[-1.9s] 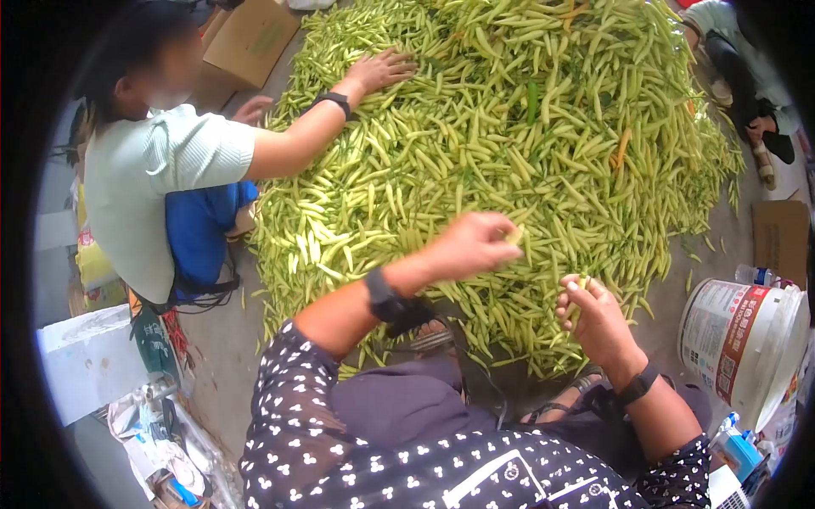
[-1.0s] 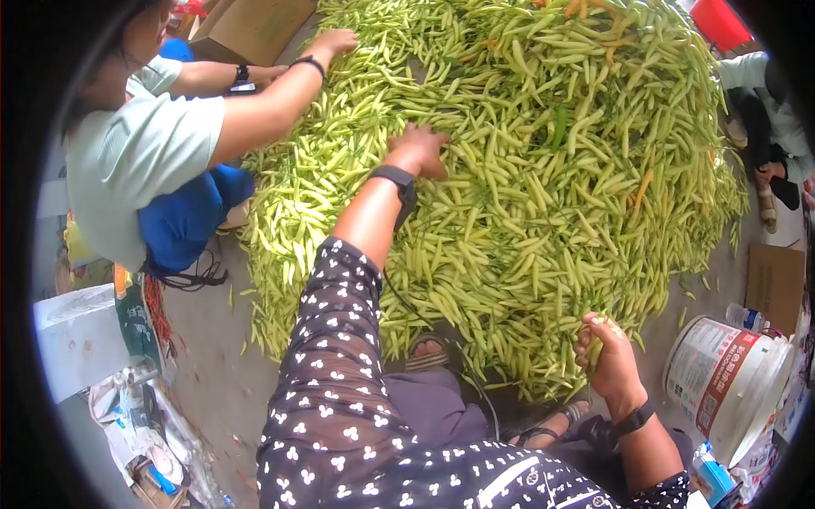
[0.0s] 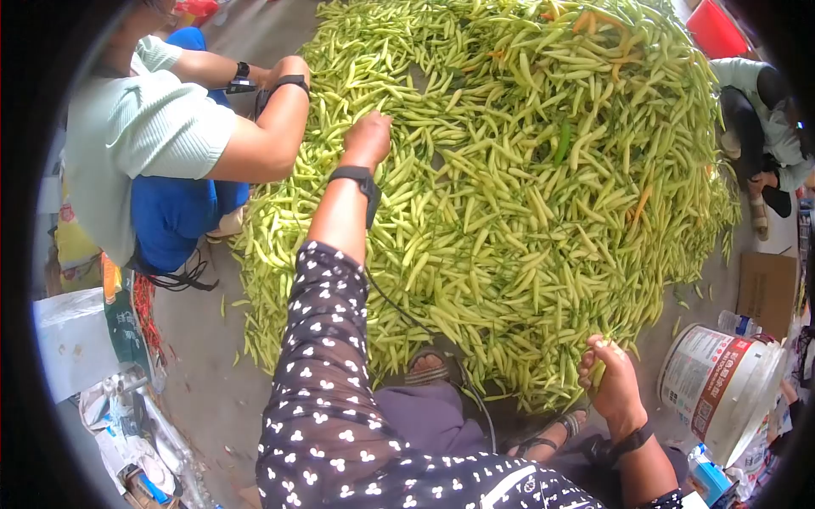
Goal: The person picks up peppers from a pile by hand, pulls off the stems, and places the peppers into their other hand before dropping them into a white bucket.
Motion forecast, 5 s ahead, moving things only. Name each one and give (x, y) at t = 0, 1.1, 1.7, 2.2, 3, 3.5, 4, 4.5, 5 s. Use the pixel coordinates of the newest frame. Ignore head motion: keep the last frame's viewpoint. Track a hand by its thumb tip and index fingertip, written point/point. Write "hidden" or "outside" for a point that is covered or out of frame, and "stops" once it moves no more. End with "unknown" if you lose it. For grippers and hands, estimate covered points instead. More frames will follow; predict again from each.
bunch of green peppers: (597, 366) (589, 365) (569, 371) (564, 359) (576, 373) (575, 357) (563, 351) (549, 351) (519, 353)
left hand: (386, 131)/(388, 124) (391, 130)/(388, 121) (351, 107)/(327, 98) (402, 209)/(411, 182) (328, 198)/(318, 172) (294, 287)/(283, 259) (258, 299)/(256, 277) (326, 244)/(323, 241) (489, 349)/(481, 329)
right hand: (597, 344)/(592, 342) (599, 335)/(592, 338) (583, 341)/(578, 340) (573, 326)/(568, 324) (584, 340)/(575, 339) (581, 320)/(573, 320) (566, 317)/(556, 314) (548, 316)/(542, 317) (504, 319)/(503, 318)

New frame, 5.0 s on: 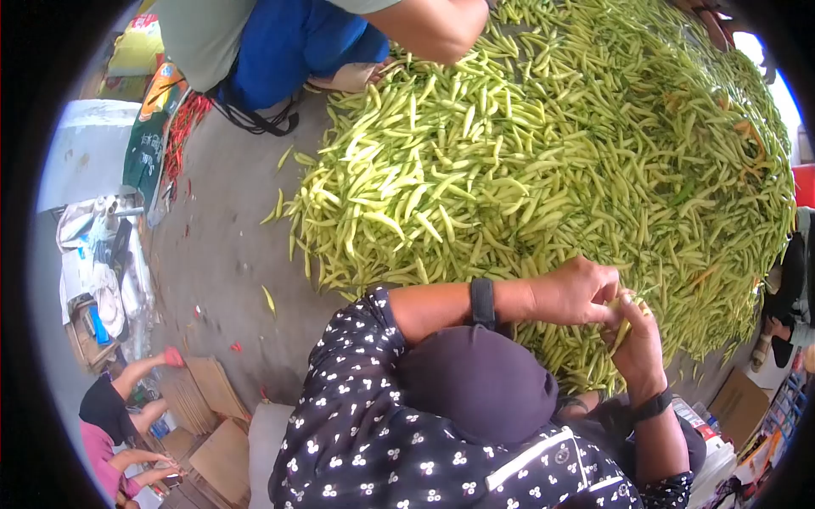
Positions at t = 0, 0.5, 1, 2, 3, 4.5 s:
bunch of green peppers: (621, 328) (627, 323) (642, 325) (642, 328) (637, 321) (647, 339)
left hand: (610, 314)/(606, 295) (457, 203)/(439, 160) (351, 249)/(348, 216) (346, 190)/(347, 147) (449, 257)/(444, 217) (467, 194)/(475, 161)
right hand: (626, 296)/(620, 295) (635, 289)/(630, 294) (651, 294)/(644, 296) (654, 294)/(647, 292) (646, 286)/(639, 285) (659, 313)/(651, 313)

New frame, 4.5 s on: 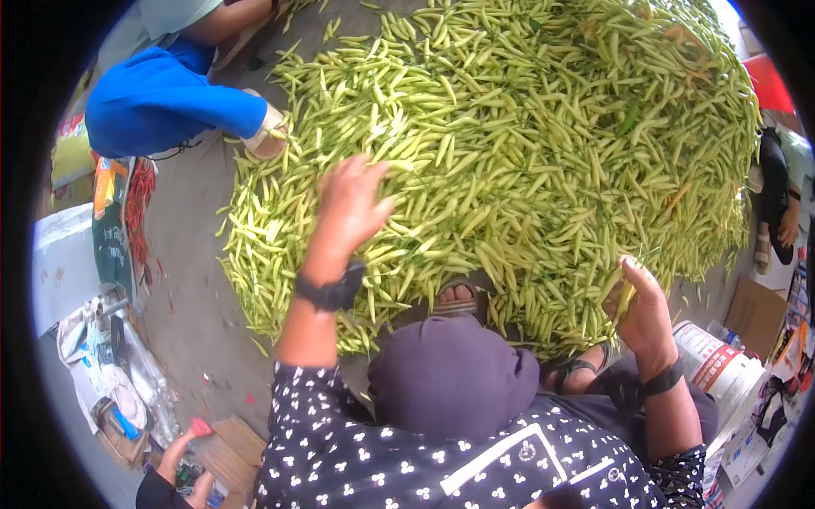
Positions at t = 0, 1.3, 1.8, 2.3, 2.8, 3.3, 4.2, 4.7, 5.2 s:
bunch of green peppers: (623, 293) (638, 295) (653, 284) (570, 273) (581, 269) (566, 264) (600, 263) (596, 258) (652, 274)
green pepper: hidden hidden (431, 196) (551, 239) hidden hidden hidden hidden hidden
left hand: (388, 200)/(385, 164) (428, 166)/(429, 157) (429, 214)/(423, 209) (545, 255)/(541, 248) (415, 172)/(422, 170) (542, 245)/(534, 236) (326, 106)/(334, 86) (527, 256)/(557, 225) (463, 213)/(489, 192)
right hand: (628, 262)/(621, 263) (649, 269)/(641, 268) (662, 254)/(652, 256) (564, 248)/(557, 246) (581, 241)/(577, 245) (564, 248)/(554, 245) (599, 240)/(595, 242) (597, 232)/(590, 233) (658, 252)/(646, 250)

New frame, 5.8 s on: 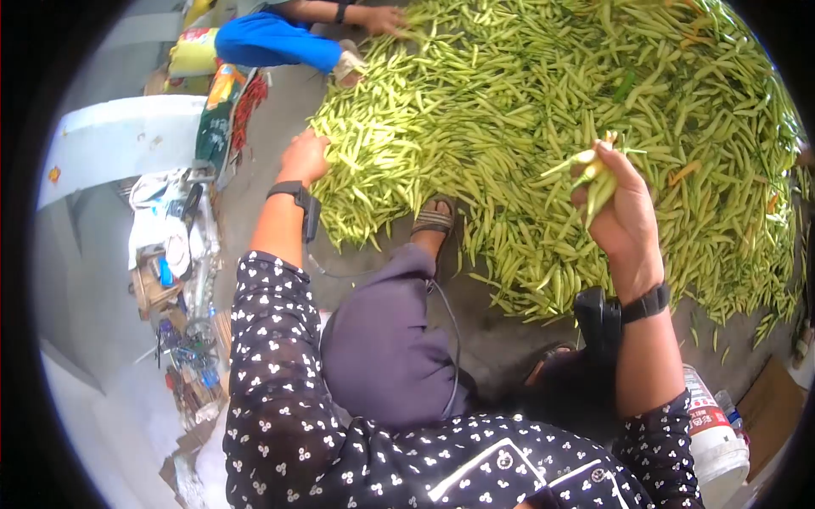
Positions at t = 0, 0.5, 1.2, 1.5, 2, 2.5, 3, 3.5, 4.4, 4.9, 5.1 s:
bunch of green peppers: (596, 178) (637, 222) (516, 204) (527, 204) (555, 202) (576, 209) (580, 195) (577, 191) (590, 262) (600, 260) (618, 274)
green pepper: hidden hidden (490, 166) (519, 175) hidden hidden hidden hidden hidden hidden hidden
green pepper: hidden hidden hidden hidden hidden hidden hidden hidden (406, 125) (600, 243) hidden
left hand: (319, 160)/(330, 144) (403, 150)/(399, 119) (488, 177)/(487, 170) (506, 174)/(508, 172) (382, 194)/(387, 159) (326, 234)/(322, 212) (340, 165)/(336, 135) (355, 118)/(352, 113) (412, 131)/(412, 134) (573, 261)/(575, 251) (605, 228)/(605, 216)
right hand: (604, 145)/(592, 143) (650, 193)/(639, 187) (507, 185)/(504, 189) (521, 181)/(517, 183) (550, 183)/(545, 183) (573, 187)/(564, 188) (582, 171)/(572, 174) (579, 169)/(582, 173) (592, 244)/(598, 231) (609, 236)/(607, 227) (638, 250)/(636, 245)

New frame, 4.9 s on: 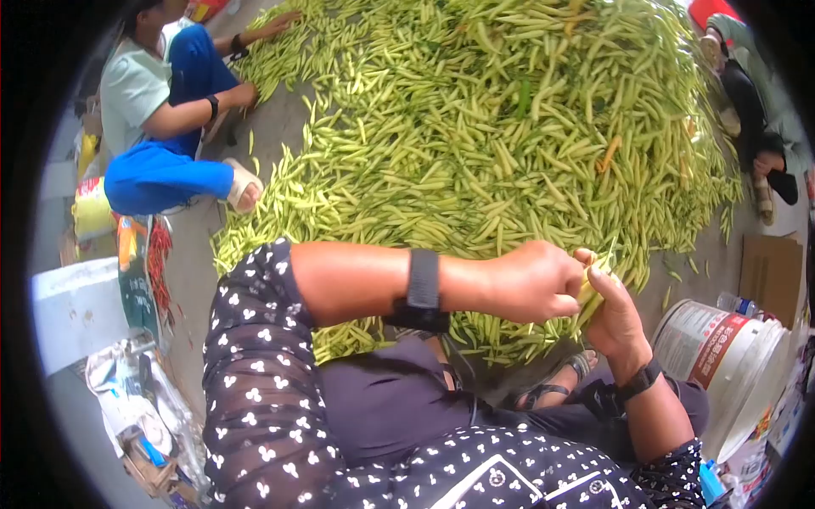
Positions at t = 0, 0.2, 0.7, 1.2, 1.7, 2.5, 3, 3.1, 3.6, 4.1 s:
bunch of green peppers: (592, 290) (610, 290) (617, 291) (610, 296) (600, 305) (603, 304) (599, 304) (600, 307) (601, 321) (584, 313)
green pepper: hidden hidden hidden hidden hidden hidden hidden hidden (414, 130) (476, 189)
left hand: (572, 308)/(568, 296) (582, 258)/(575, 246) (404, 184)/(431, 164) (317, 161)/(311, 135) (415, 142)/(424, 101) (282, 165)/(268, 149) (325, 178)/(325, 157) (330, 151)/(332, 131) (425, 145)/(424, 141) (473, 196)/(460, 203)
right hand: (593, 266)/(581, 255) (619, 260)/(612, 253) (624, 261)/(618, 255) (618, 268)/(612, 260) (608, 281)/(605, 273) (611, 282)/(608, 270) (610, 279)/(607, 270) (609, 284)/(607, 274) (610, 300)/(609, 290) (589, 286)/(588, 276)

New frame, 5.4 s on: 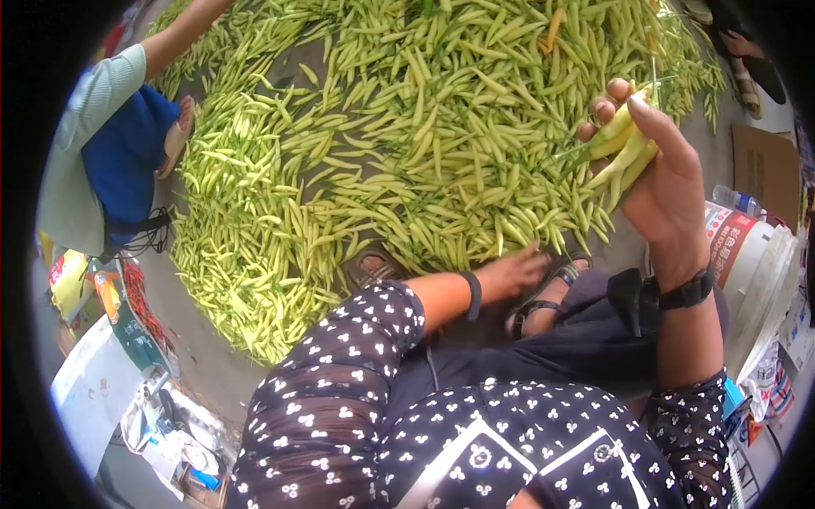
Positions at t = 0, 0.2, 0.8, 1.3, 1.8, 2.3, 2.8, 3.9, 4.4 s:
bunch of green peppers: (623, 144) (653, 150) (632, 169) (597, 150) (566, 195) (516, 208) (561, 190) (567, 175) (562, 168)
left hand: (513, 295)/(523, 289) (492, 267)/(505, 262) (435, 262)/(455, 253) (338, 237)/(352, 231) (298, 205)/(305, 199) (441, 161)/(427, 149) (395, 126)/(391, 71) (219, 249)/(211, 220) (241, 185)/(229, 156)
right hand: (643, 104)/(612, 88) (675, 111)/(647, 96) (655, 123)/(624, 99) (609, 105)/(585, 89) (568, 152)/(555, 135) (506, 175)/(502, 164) (556, 150)/(555, 145) (568, 134)/(559, 130) (557, 127)/(553, 121)

